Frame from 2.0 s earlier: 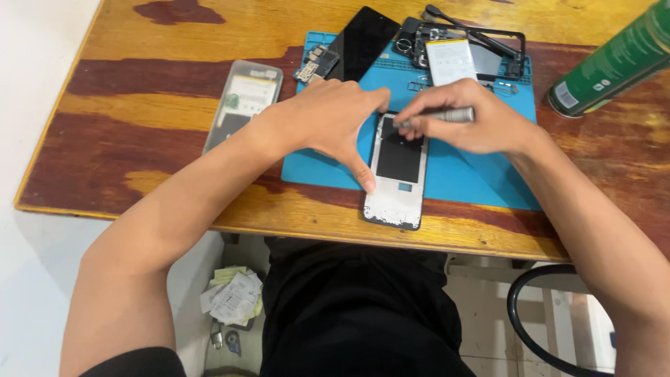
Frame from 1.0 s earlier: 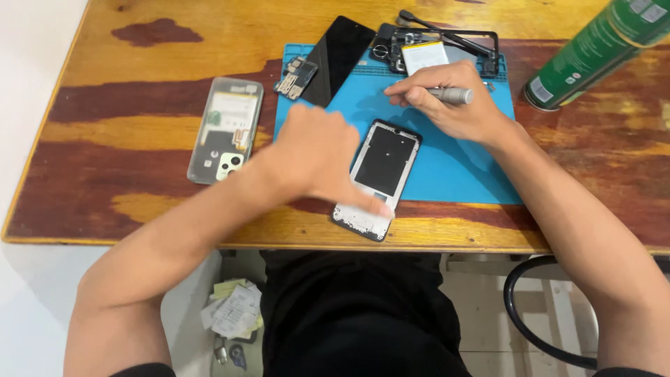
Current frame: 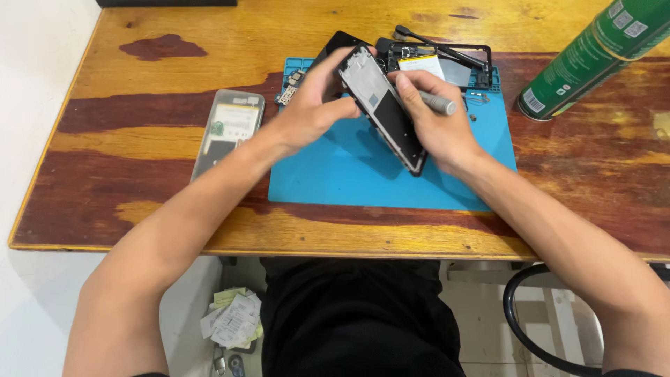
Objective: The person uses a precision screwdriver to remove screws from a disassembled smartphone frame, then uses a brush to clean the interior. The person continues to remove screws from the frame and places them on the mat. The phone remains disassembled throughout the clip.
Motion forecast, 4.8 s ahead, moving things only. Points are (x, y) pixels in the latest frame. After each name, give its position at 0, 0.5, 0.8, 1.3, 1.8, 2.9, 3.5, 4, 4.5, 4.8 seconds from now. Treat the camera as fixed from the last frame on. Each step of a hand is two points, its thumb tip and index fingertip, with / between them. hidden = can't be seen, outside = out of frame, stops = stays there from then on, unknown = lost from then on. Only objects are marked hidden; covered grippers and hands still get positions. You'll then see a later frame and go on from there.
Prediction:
black and silver phone frame: (383, 109) (346, 125) (359, 130) (360, 131) (359, 132) (361, 130) (357, 128) (361, 134) stops
silver precision screwdriver: (427, 98) (424, 102) (412, 119) (410, 121) (410, 122) (422, 115) (435, 99) (419, 115) (416, 116) (413, 116)
left hand: (359, 104)/(373, 55) (284, 64)/(358, 74) (311, 77)/(367, 73) (315, 79)/(373, 75) (316, 80)/(373, 73) (322, 77)/(376, 70) (317, 69)/(375, 78) (318, 68)/(377, 78) (319, 72)/(376, 76) (323, 74)/(374, 72)
right hand: (400, 81)/(384, 82) (403, 81)/(405, 52) (386, 98)/(383, 77) (381, 98)/(378, 75) (379, 100)/(377, 76) (392, 89)/(393, 87) (411, 83)/(405, 68) (390, 96)/(391, 78) (388, 97)/(389, 81) (385, 95)/(387, 83)

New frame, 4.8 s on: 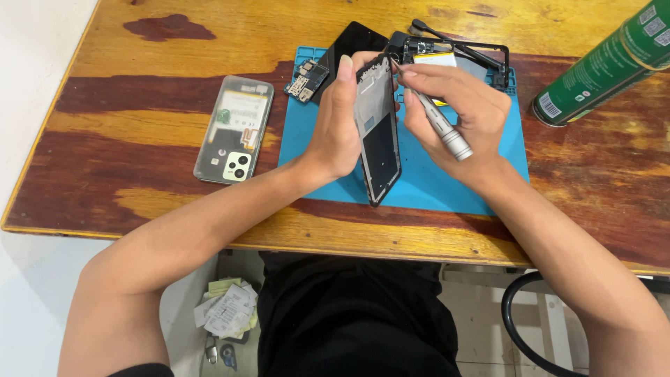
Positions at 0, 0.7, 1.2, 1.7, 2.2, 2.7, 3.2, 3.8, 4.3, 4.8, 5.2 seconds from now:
black and silver phone frame: (377, 130) (376, 125) (370, 120) (358, 100) (351, 96) (350, 94) (353, 93) (357, 94) (361, 98) (362, 99) (352, 94)
silver precision screwdriver: (435, 116) (436, 124) (427, 131) (417, 132) (411, 139) (417, 148) (421, 147) (424, 140) (417, 149) (417, 149) (424, 138)
left hand: (343, 65)/(395, 66) (342, 64)/(390, 65) (329, 54)/(380, 61) (322, 36)/(377, 39) (301, 30)/(367, 35) (301, 29)/(365, 35) (309, 35)/(372, 32) (316, 43)/(375, 34) (321, 53)/(381, 39) (324, 58)/(384, 40) (306, 38)/(378, 38)
right hand: (407, 92)/(411, 80) (407, 99)/(411, 91) (397, 112)/(406, 104) (391, 118)/(399, 107) (384, 125)/(390, 116) (386, 145)/(394, 134) (390, 149)/(398, 148) (391, 147)/(395, 150) (385, 155)/(390, 157) (384, 156)/(389, 158) (393, 147)/(395, 150)

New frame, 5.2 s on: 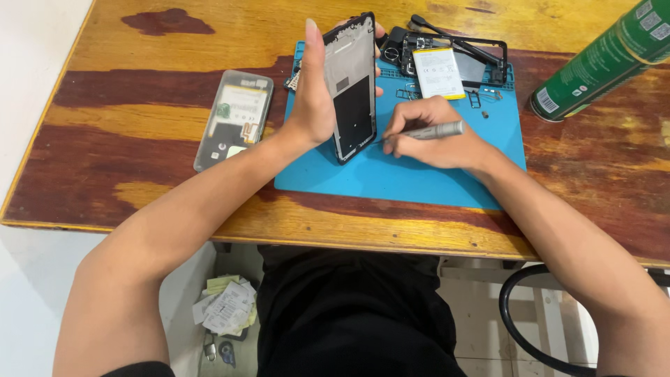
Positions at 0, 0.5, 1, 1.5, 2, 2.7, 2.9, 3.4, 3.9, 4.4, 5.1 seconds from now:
black and silver phone frame: (352, 88) (350, 85) (351, 86) (353, 83) (355, 86) (363, 88) (363, 87) (365, 90) (365, 90) (359, 88) (366, 92)
silver precision screwdriver: (423, 133) (418, 135) (426, 129) (423, 129) (431, 107) (420, 94) (420, 94) (420, 96) (419, 97) (418, 97) (427, 101)
left hand: (307, 30)/(378, 32) (302, 26)/(375, 31) (303, 24)/(375, 32) (307, 18)/(374, 30) (312, 29)/(380, 33) (327, 42)/(387, 36) (327, 42)/(385, 43) (331, 42)/(386, 41) (330, 44)/(387, 41) (321, 30)/(381, 32) (332, 46)/(389, 52)
right hand: (392, 142)/(394, 144) (386, 147)/(388, 148) (392, 140)/(397, 140) (392, 137)/(397, 131) (398, 93)/(403, 82) (405, 79)/(401, 45) (405, 80)/(401, 43) (404, 79)/(400, 44) (403, 80)/(399, 45) (401, 86)/(397, 62) (412, 83)/(414, 48)

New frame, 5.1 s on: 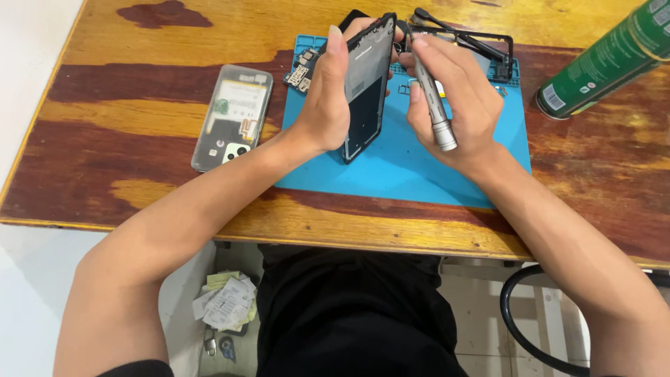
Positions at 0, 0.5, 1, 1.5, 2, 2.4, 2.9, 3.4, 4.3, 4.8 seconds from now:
black and silver phone frame: (367, 88) (368, 88) (368, 88) (365, 86) (388, 99) (364, 85) (365, 85) (364, 85) (358, 84) (369, 91)
silver precision screwdriver: (431, 97) (425, 97) (425, 98) (427, 96) (418, 107) (430, 93) (425, 94) (425, 93) (416, 111) (428, 122)
left hand: (332, 39)/(392, 45) (330, 41)/(393, 39) (330, 43)/(393, 41) (328, 33)/(390, 40) (359, 82)/(410, 56) (327, 32)/(391, 44) (325, 36)/(390, 46) (326, 36)/(389, 39) (318, 24)/(377, 31) (332, 36)/(388, 45)
right hand: (416, 79)/(418, 42) (408, 78)/(409, 41) (409, 78)/(409, 41) (409, 76)/(403, 43) (393, 95)/(395, 79) (413, 75)/(418, 42) (409, 76)/(410, 43) (409, 75)/(405, 42) (399, 94)/(393, 71) (409, 103)/(402, 88)

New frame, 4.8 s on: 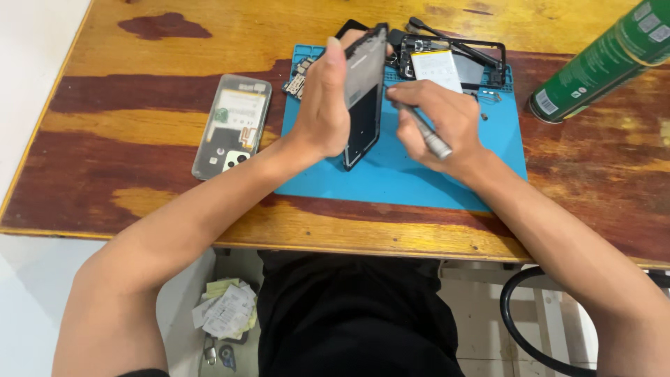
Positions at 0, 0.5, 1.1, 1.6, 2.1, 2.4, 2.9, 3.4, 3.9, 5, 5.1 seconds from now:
black and silver phone frame: (364, 96) (342, 87) (339, 112) (340, 84) (339, 86) (339, 87) (339, 87) (342, 86) (361, 106) (351, 92) (349, 92)
silver precision screwdriver: (422, 127) (451, 99) (455, 103) (422, 111) (410, 119) (409, 121) (401, 124) (402, 142) (412, 129) (417, 127) (418, 128)
left hand: (328, 44)/(382, 53) (289, 7)/(375, 36) (301, 5)/(381, 75) (281, 11)/(356, 34) (283, 20)/(348, 42) (282, 21)/(348, 42) (283, 23)/(349, 43) (280, 19)/(357, 42) (309, 37)/(376, 57) (309, 20)/(365, 48) (308, 21)/(366, 50)
right hand: (403, 108)/(396, 94) (444, 75)/(432, 73) (439, 78)/(430, 71) (398, 98)/(395, 73) (389, 111)/(377, 94) (385, 112)/(375, 96) (375, 112)/(369, 92) (378, 108)/(371, 89) (386, 92)/(382, 68) (388, 106)/(378, 92) (388, 109)/(378, 98)

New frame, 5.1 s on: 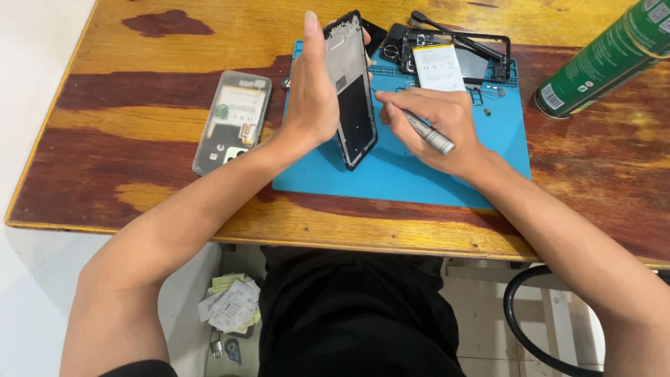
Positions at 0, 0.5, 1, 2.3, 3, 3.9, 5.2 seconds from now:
black and silver phone frame: (350, 90) (349, 89) (345, 87) (357, 98) (360, 103) (345, 98) (343, 100)
silver precision screwdriver: (420, 126) (422, 138) (424, 140) (420, 145) (418, 156) (442, 134) (417, 164)
left hand: (307, 21)/(366, 48) (300, 20)/(364, 47) (297, 15)/(360, 46) (324, 51)/(373, 50) (323, 64)/(379, 61) (298, 27)/(381, 56) (294, 28)/(377, 56)
right hand: (389, 107)/(379, 96) (393, 121)/(380, 108) (394, 131)/(381, 125) (390, 146)/(389, 155) (384, 159)/(384, 162) (419, 125)/(410, 139) (388, 164)/(384, 174)

